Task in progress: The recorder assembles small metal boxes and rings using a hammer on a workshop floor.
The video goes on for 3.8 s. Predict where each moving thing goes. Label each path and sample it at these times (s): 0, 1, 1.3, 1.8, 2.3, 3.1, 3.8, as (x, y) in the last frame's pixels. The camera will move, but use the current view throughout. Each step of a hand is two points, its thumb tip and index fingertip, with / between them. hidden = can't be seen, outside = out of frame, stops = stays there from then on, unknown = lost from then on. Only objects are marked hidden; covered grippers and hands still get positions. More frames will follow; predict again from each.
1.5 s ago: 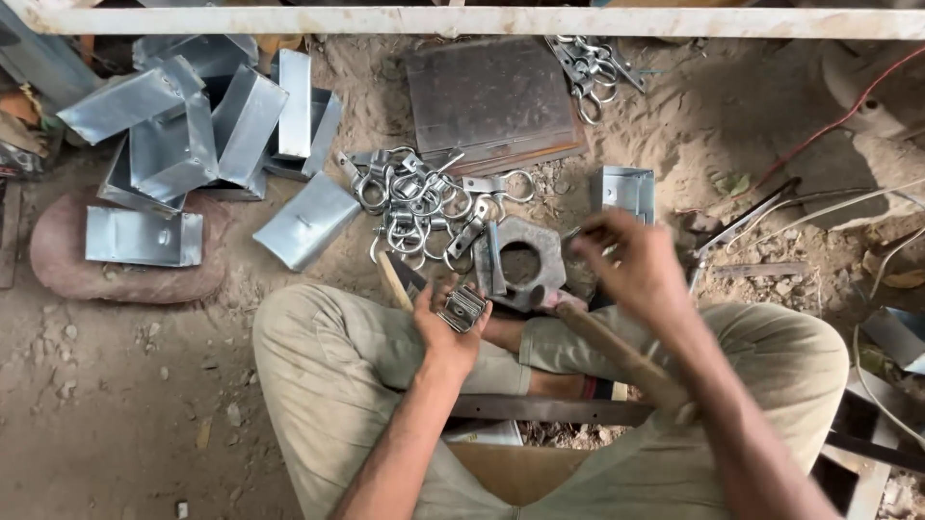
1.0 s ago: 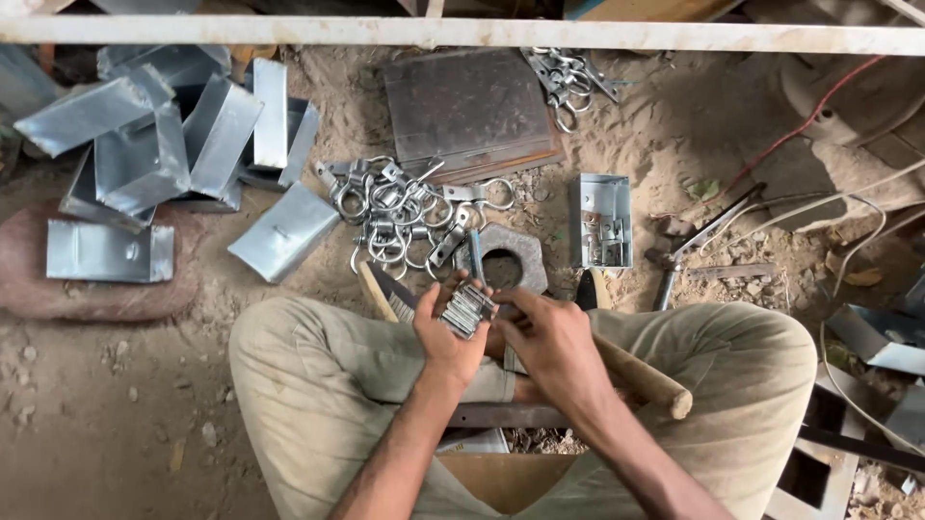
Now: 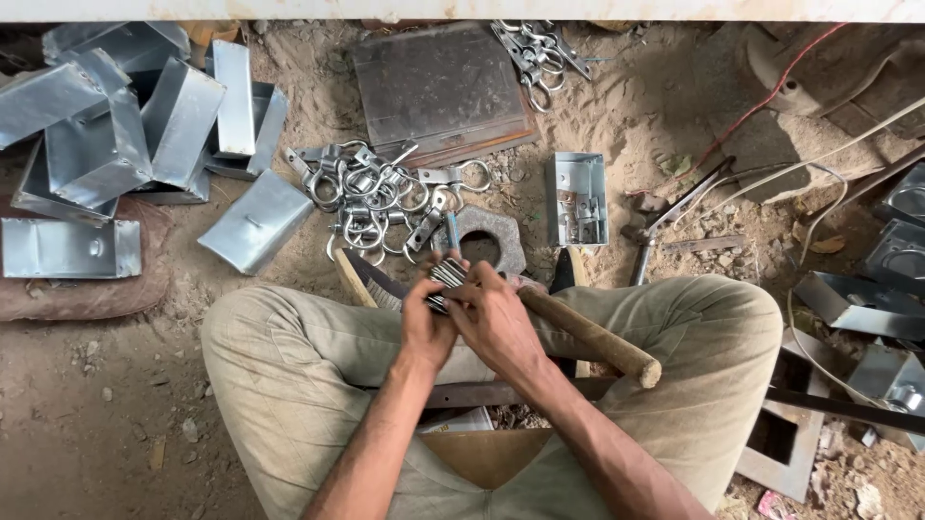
stack of small metal brackets: (445, 280) (423, 292) (417, 291) (420, 288) (433, 292) (428, 287) (427, 283)
left hand: (445, 285)/(440, 256) (405, 266)/(413, 266) (396, 267)/(407, 270) (395, 264)/(413, 264) (395, 275)/(425, 264) (398, 275)/(423, 259) (402, 271)/(432, 261)
right hand: (455, 308)/(454, 292) (563, 226)/(551, 183) (562, 225)/(555, 204) (578, 194)/(582, 189) (462, 301)/(459, 285) (424, 322)/(423, 302) (425, 306)/(429, 294)

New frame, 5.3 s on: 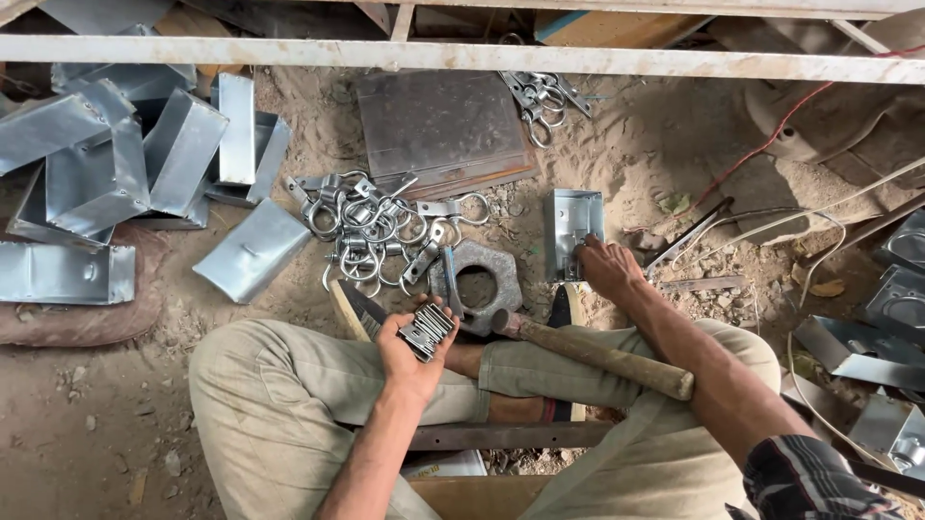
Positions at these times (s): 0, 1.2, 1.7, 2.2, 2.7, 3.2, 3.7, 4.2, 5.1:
left hand: (411, 316)/(424, 300) (405, 322)/(418, 304) (405, 320)/(418, 303) (401, 315)/(420, 302) (417, 309)/(436, 301) (415, 300)/(432, 298) (413, 301)/(436, 295) (401, 308)/(422, 300) (394, 309)/(416, 301)
right hand: (590, 256)/(582, 259) (582, 252)/(564, 249) (565, 271)/(559, 268) (565, 256)/(559, 255) (520, 304)/(526, 267) (438, 330)/(424, 303) (568, 246)/(553, 229) (576, 245)/(564, 227) (589, 230)/(586, 218)

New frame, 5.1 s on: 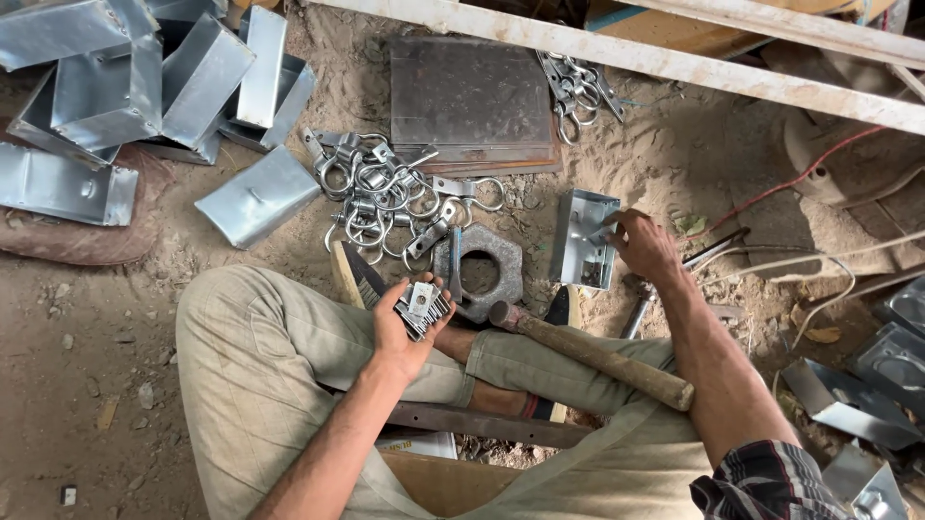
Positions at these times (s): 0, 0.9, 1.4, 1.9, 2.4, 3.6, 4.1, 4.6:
right hand: (607, 239)/(606, 227) (586, 232)/(582, 226) (595, 261)/(586, 255) (597, 271)/(581, 257) (601, 241)/(599, 236) (589, 249)/(587, 229) (598, 219)/(588, 214) (611, 211)/(608, 225)

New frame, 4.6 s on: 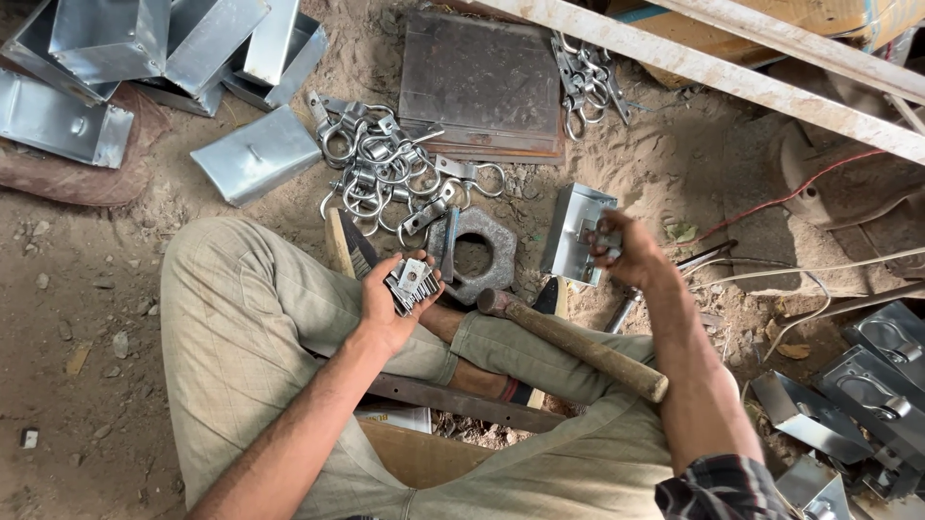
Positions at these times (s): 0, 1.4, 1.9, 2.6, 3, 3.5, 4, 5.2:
stack of small metal brackets: (410, 283) (524, 271) (582, 244) hidden hidden (570, 244) stops
short steel chisel: (449, 243) (449, 243) (449, 243) (449, 243) (449, 243) (449, 243) (447, 222) (513, 271)
small metal bracket: hidden hidden hidden (630, 220) (574, 249) (455, 278) (426, 244) (448, 280)
left hand: (398, 256)/(422, 254) (525, 240)/(543, 250) (575, 263)/(579, 244) (581, 267)/(596, 235) (487, 290)/(492, 276) (456, 288)/(454, 276) (431, 249)/(432, 245) (421, 277)/(443, 267)
right hand: (609, 210)/(605, 224) (588, 247)/(589, 242) (593, 224)/(591, 211) (632, 226)/(638, 215) (581, 256)/(588, 242) (470, 290)/(472, 279) (457, 225)/(479, 215) (504, 272)/(527, 258)

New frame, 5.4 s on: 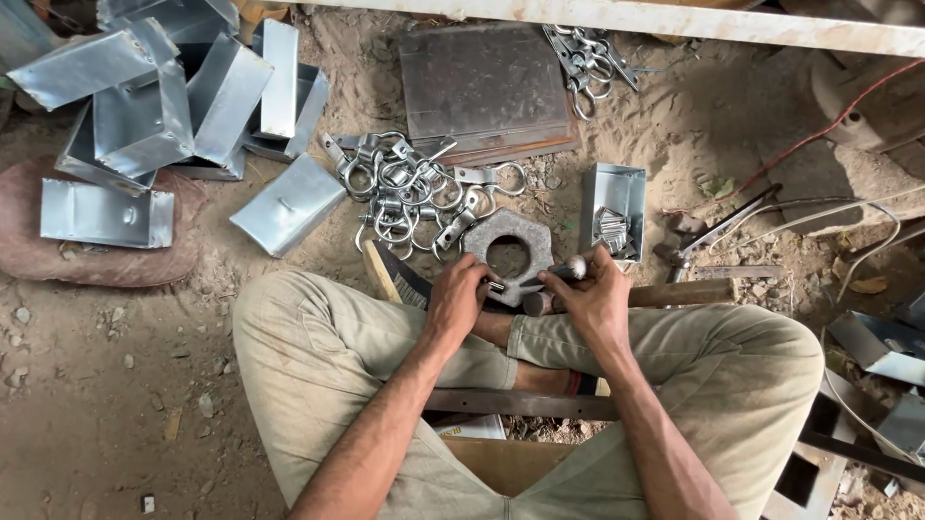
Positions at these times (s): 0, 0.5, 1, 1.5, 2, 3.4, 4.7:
short steel chisel: (555, 274) (548, 279) (546, 277) (560, 262) (565, 255) (543, 273) (539, 273)
small metal bracket: (493, 285) (495, 288) (496, 281) (497, 279) (494, 274) (496, 275) (512, 283)
left hand: (481, 285)/(487, 271) (485, 286)/(487, 276) (486, 286)/(486, 266) (498, 285)/(497, 273) (507, 286)/(499, 268) (490, 273)/(484, 259) (524, 291)/(525, 269)
right hand: (545, 276)/(575, 272) (542, 281)/(564, 266) (540, 277)/(552, 270) (562, 260)/(577, 251) (567, 255)/(577, 249) (538, 269)/(548, 263) (528, 270)/(541, 261)

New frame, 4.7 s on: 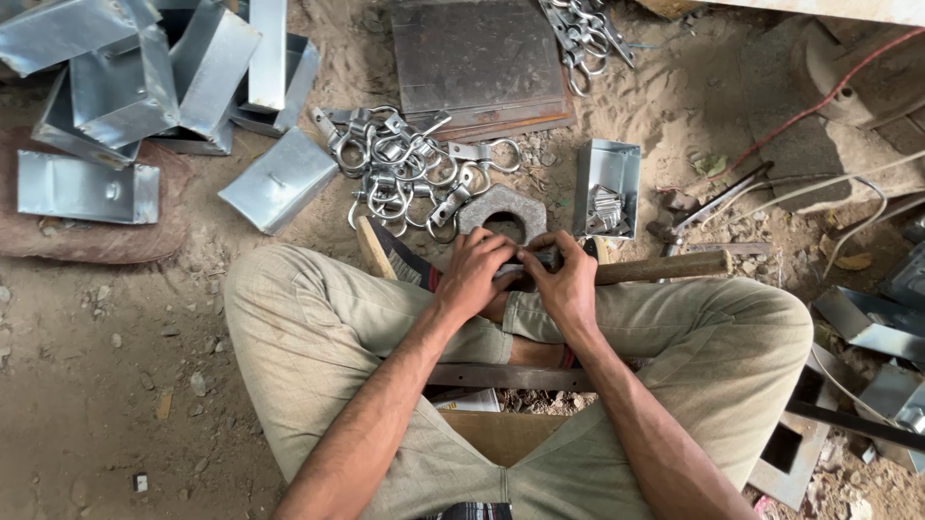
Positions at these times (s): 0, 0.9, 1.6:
wooden-handled hammer: (626, 270) (645, 276) (587, 355)
short steel chisel: (532, 257) (489, 214) (507, 235)
left hand: (517, 276)/(517, 254) (496, 233)/(485, 209) (506, 252)/(504, 226)
right hand: (521, 255)/(534, 245) (615, 277)/(639, 259) (576, 328)/(577, 306)

